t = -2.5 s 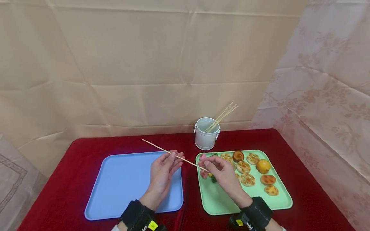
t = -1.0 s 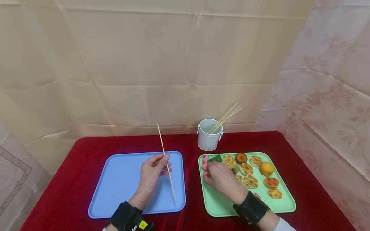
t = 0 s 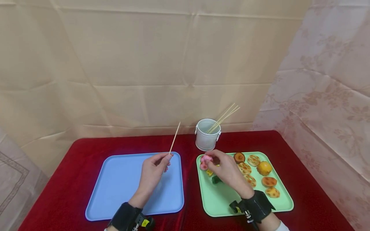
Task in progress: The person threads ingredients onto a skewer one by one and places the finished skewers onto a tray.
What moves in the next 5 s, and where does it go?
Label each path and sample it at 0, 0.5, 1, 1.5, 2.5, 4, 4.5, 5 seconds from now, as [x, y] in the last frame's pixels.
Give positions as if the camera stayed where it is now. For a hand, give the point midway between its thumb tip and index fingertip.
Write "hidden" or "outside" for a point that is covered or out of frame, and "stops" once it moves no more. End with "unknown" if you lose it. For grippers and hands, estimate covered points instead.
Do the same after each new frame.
bamboo skewer: [169, 156] [170, 157] [173, 164] [177, 169] [178, 171] [181, 171] [180, 171] [176, 168]
pink meatball: [208, 159] [208, 155] [208, 150] [209, 148] [205, 151] [187, 167] [185, 166] [181, 163]
left hand: [172, 156] [171, 158] [176, 165] [179, 169] [180, 172] [184, 174] [183, 174] [179, 170]
right hand: [206, 159] [207, 154] [209, 147] [211, 146] [205, 150] [187, 166] [190, 163] [204, 161]

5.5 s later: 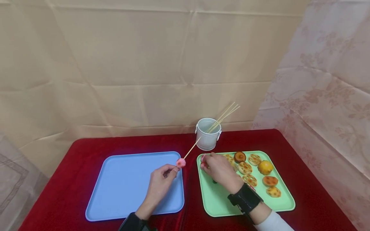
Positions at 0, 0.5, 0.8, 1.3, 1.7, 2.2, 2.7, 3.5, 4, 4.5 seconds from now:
pink meatball: [203, 166] [202, 166] [202, 164] [202, 154] [203, 151] [206, 148] [211, 141] [209, 142] [200, 148] [193, 154]
right hand: [203, 165] [203, 164] [204, 164] [201, 154] [202, 150] [207, 145] [212, 138] [210, 140] [201, 146] [193, 154]

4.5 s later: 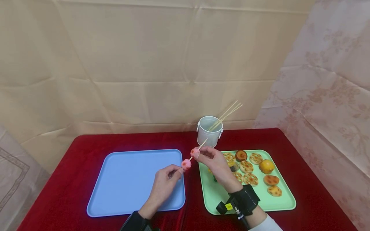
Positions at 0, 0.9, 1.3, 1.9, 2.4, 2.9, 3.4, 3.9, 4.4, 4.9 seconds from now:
bamboo skewer: [181, 169] [180, 170] [177, 168] [174, 169] [173, 170] [173, 170] [172, 170] [172, 170] [172, 171] [175, 174]
pink meatball: [186, 164] [185, 164] [182, 163] [178, 164] [177, 165] [177, 165] [177, 165] [177, 165] [177, 166] [180, 170]
pink meatball: [195, 153] [192, 157] [189, 156] [185, 156] [184, 157] [184, 157] [184, 157] [183, 158] [184, 159] [188, 163]
pink meatball: [205, 157] [205, 157] [205, 157] [205, 157] [204, 156] [204, 155] [207, 150] [209, 147] stops
left hand: [184, 171] [183, 171] [180, 170] [175, 171] [174, 172] [174, 172] [174, 172] [174, 172] [175, 173] [177, 176]
right hand: [194, 152] [199, 149] [206, 149] [203, 156] [203, 157] [204, 156] [205, 150] [208, 146] [209, 143] [210, 143]

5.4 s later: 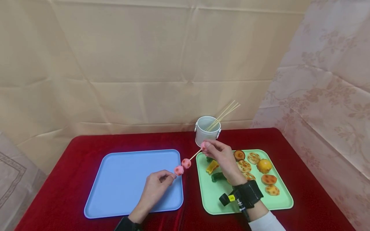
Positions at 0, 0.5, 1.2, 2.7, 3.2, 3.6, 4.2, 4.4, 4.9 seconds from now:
bamboo skewer: [173, 175] [173, 175] [175, 175] [168, 178] [121, 179] [108, 183] [104, 183] stops
pink meatball: [179, 170] [179, 170] [180, 170] [172, 172] [125, 171] [111, 175] [107, 175] stops
pink meatball: [186, 163] [186, 163] [187, 163] [179, 164] [129, 161] [114, 166] [110, 167] stops
pink meatball: [205, 146] [197, 152] [196, 154] [185, 156] [132, 152] [117, 157] [113, 160] stops
left hand: [176, 177] [176, 177] [177, 177] [168, 181] [123, 182] [107, 187] [105, 186] [105, 185] [129, 162]
right hand: [205, 143] [198, 149] stops

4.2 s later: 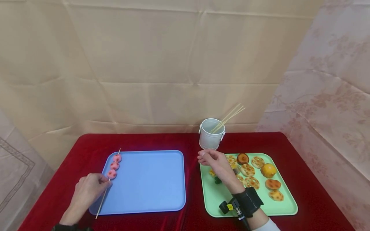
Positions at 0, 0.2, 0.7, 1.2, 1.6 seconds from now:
left hand: [110, 184] [110, 183] [134, 161] [167, 157] [168, 158]
right hand: [200, 153] [200, 153] [200, 153] [206, 150] [228, 138]

